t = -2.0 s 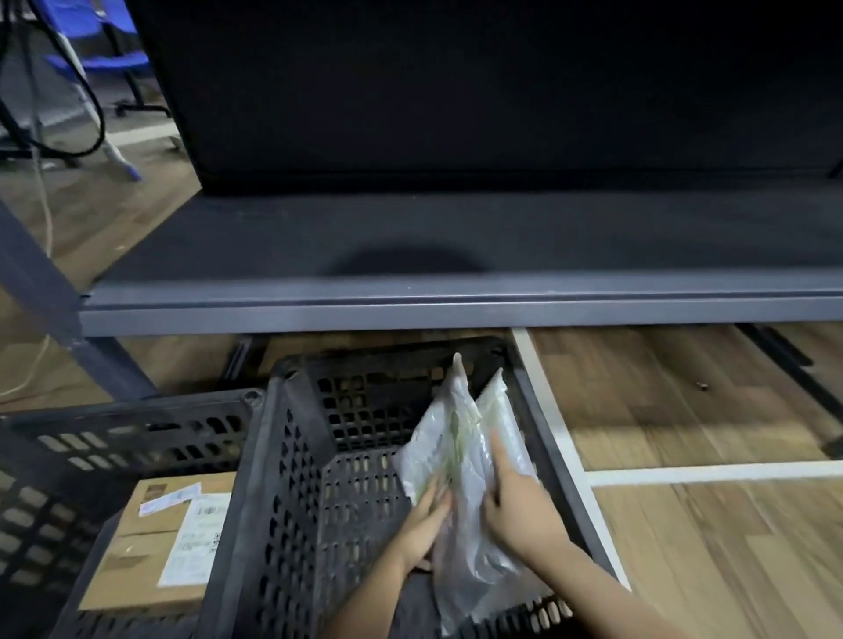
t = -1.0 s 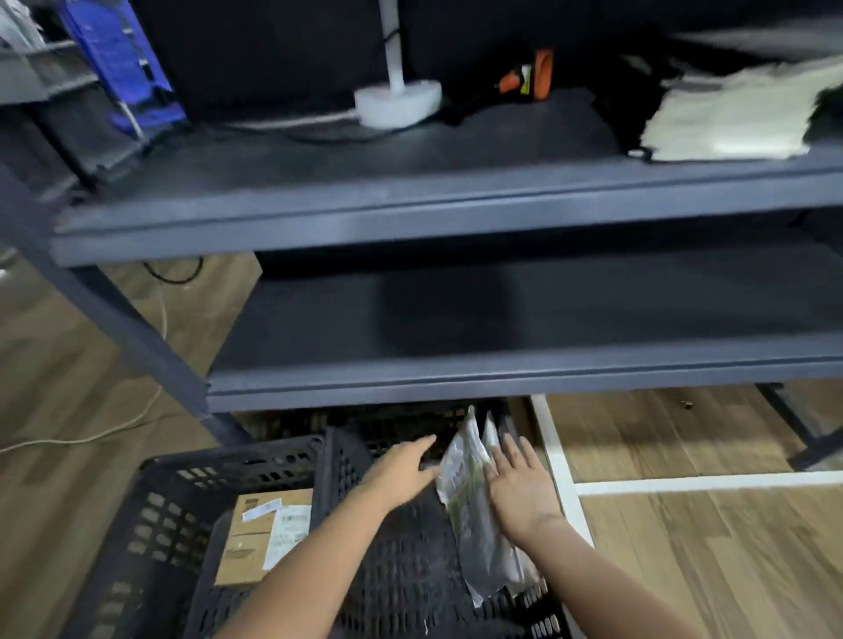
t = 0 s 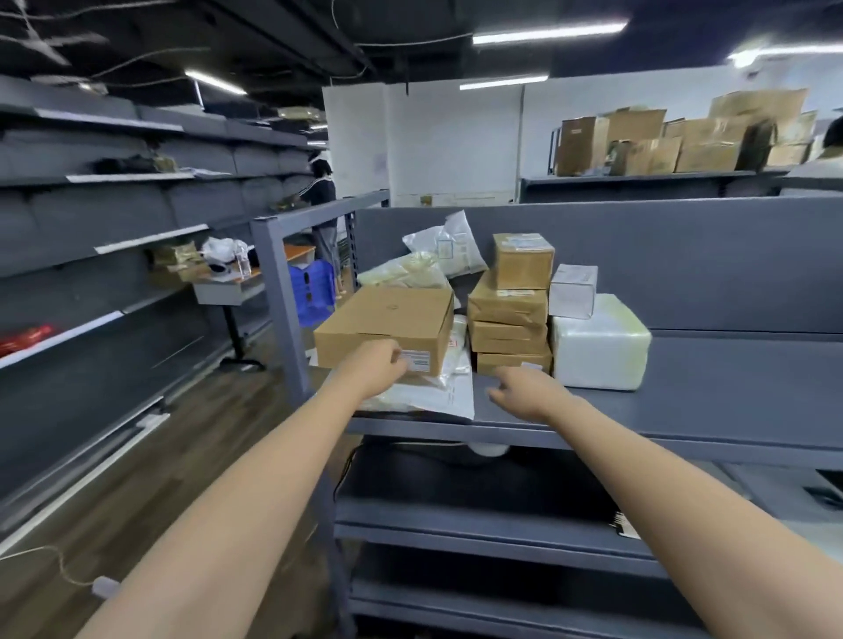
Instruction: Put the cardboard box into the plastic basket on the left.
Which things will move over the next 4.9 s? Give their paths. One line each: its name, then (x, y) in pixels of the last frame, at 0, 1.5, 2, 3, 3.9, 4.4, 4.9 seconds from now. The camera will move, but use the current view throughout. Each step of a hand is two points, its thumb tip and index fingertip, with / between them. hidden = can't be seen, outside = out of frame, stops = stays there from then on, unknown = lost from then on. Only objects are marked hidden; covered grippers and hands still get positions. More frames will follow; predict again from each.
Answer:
flat brown cardboard box with shipping label: (386, 329) (401, 345) (422, 325) (405, 596) outside outside outside
left hand: (406, 359)/(399, 356) (340, 341)/(337, 339) (336, 292)/(342, 311) (342, 567)/(329, 567) outside outside outside
right hand: (487, 386)/(493, 379) (455, 347)/(455, 346) (497, 314)/(502, 315) (455, 551)/(462, 531) outside unknown

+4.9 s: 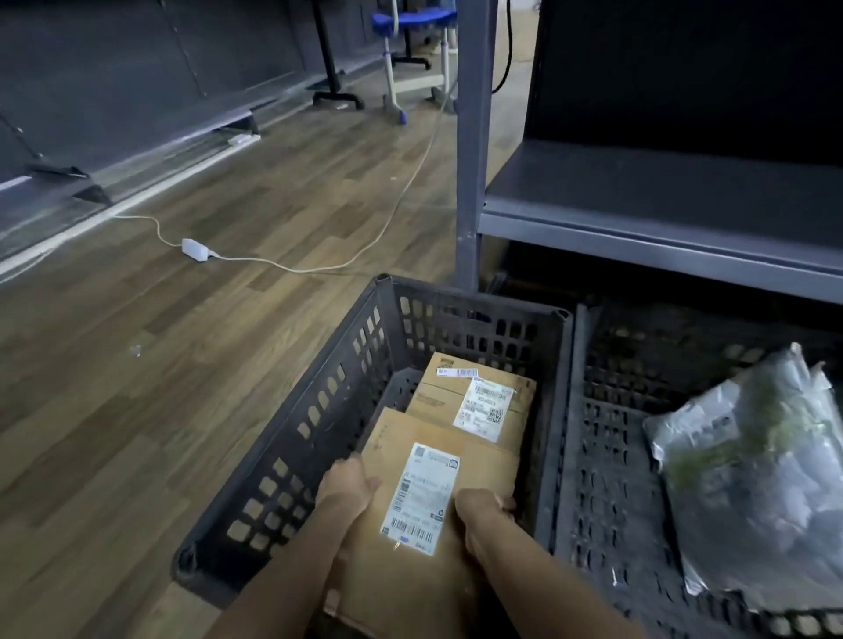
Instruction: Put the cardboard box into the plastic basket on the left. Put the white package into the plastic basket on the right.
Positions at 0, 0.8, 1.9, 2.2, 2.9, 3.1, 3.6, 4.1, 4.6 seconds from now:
flat brown cardboard box with shipping label: (419, 520) (436, 531) (429, 471) stops
left hand: (377, 469)/(358, 467) (383, 513)/(394, 460) unknown
right hand: (472, 496)/(493, 502) (447, 559)/(465, 527) unknown

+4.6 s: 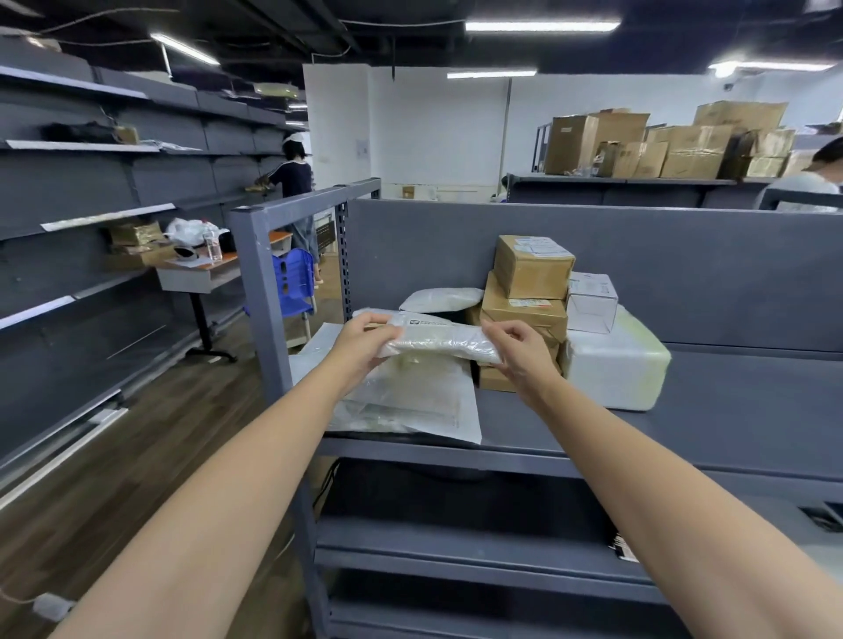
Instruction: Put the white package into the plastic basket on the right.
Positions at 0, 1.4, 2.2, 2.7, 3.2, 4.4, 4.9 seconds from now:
white plastic mailer with red stamp: (439, 339) outside outside outside outside outside outside
left hand: (399, 331)/(398, 324) outside outside outside outside outside (492, 525)/(484, 504)
right hand: (483, 323)/(485, 332) outside outside outside outside outside (567, 542)/(565, 509)

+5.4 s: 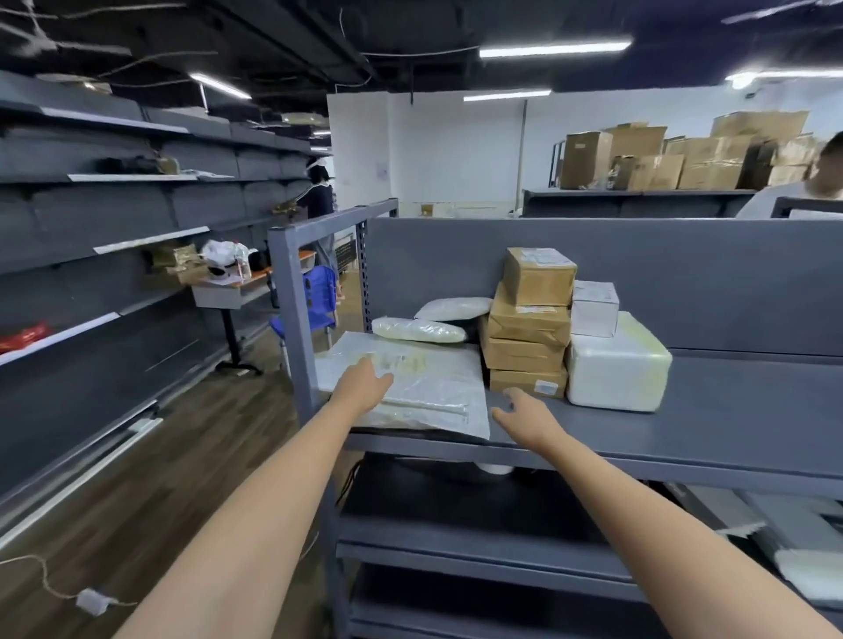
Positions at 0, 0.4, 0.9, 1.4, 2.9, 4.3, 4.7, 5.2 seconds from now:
small white mailer with blue-marked label: (454, 308) (454, 308) (450, 305) (444, 311) (512, 482) outside outside outside
left hand: (390, 373)/(370, 366) (410, 319)/(384, 302) (423, 313)/(406, 301) (430, 307)/(422, 311) (491, 489)/(487, 505) outside outside outside
right hand: (491, 406)/(505, 390) (465, 328)/(477, 316) (452, 305)/(468, 300) (449, 314)/(467, 313) (544, 481)/(566, 415) outside outside outside

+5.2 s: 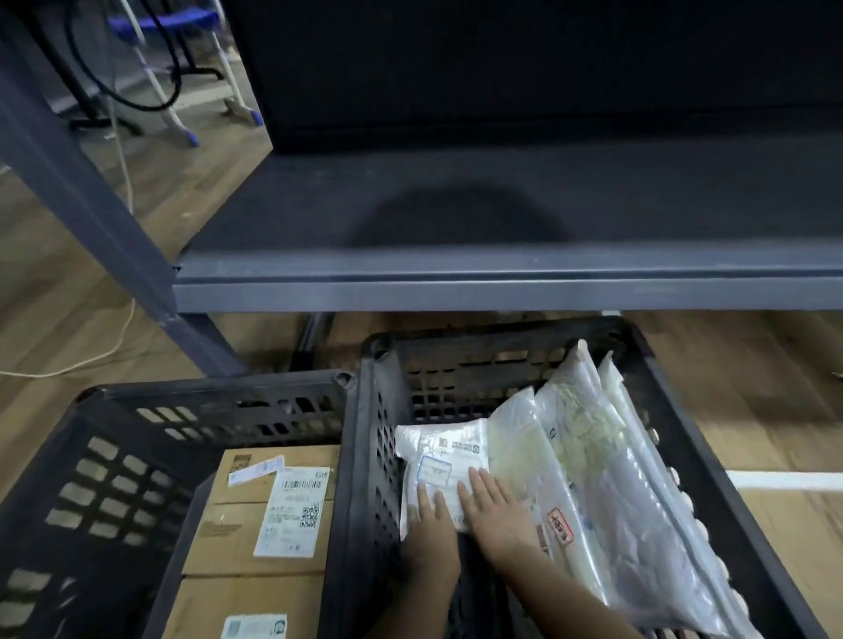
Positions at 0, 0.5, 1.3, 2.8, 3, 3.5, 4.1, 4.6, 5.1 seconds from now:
small white mailer with blue-marked label: (444, 472) (438, 481) (468, 514) stops
left hand: (438, 518)/(436, 476) (432, 547)/(430, 485) (448, 300)/(443, 330) unknown
right hand: (477, 505)/(461, 465) (468, 532)/(460, 485) (661, 288)/(650, 328) unknown

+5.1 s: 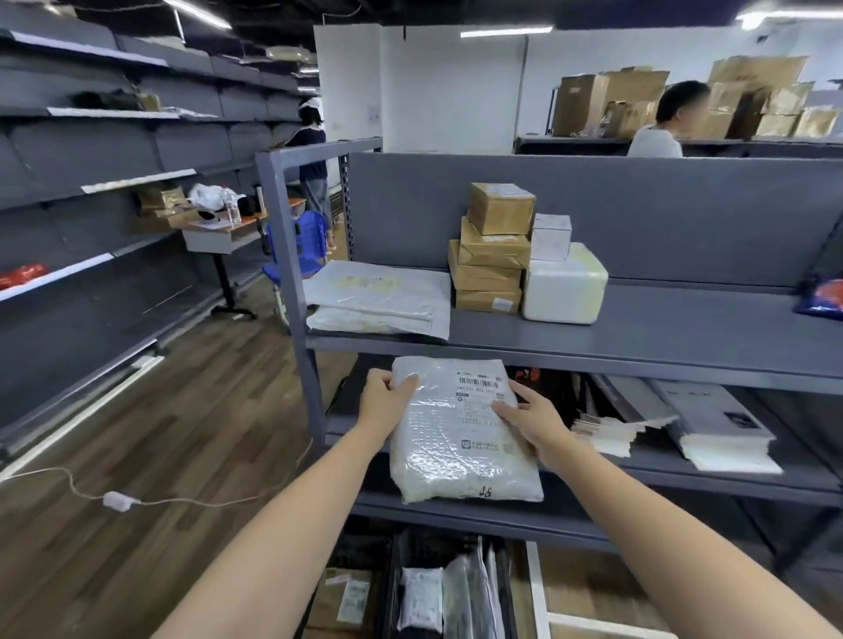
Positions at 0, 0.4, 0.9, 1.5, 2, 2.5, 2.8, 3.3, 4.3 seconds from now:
white padded bubble mailer: (460, 428) (444, 507) (434, 633) outside outside outside (426, 629) (426, 629) hidden
left hand: (416, 376)/(401, 380) (421, 493)/(398, 473) (421, 614)/(404, 584) outside/(401, 623) outside outside outside/(420, 625) (412, 544)/(410, 548) (362, 306)/(352, 293)
right hand: (491, 405)/(504, 383) (473, 494)/(486, 470) (455, 624)/(462, 606) outside outside outside outside/(443, 628) (445, 542)/(449, 544) (431, 308)/(441, 293)

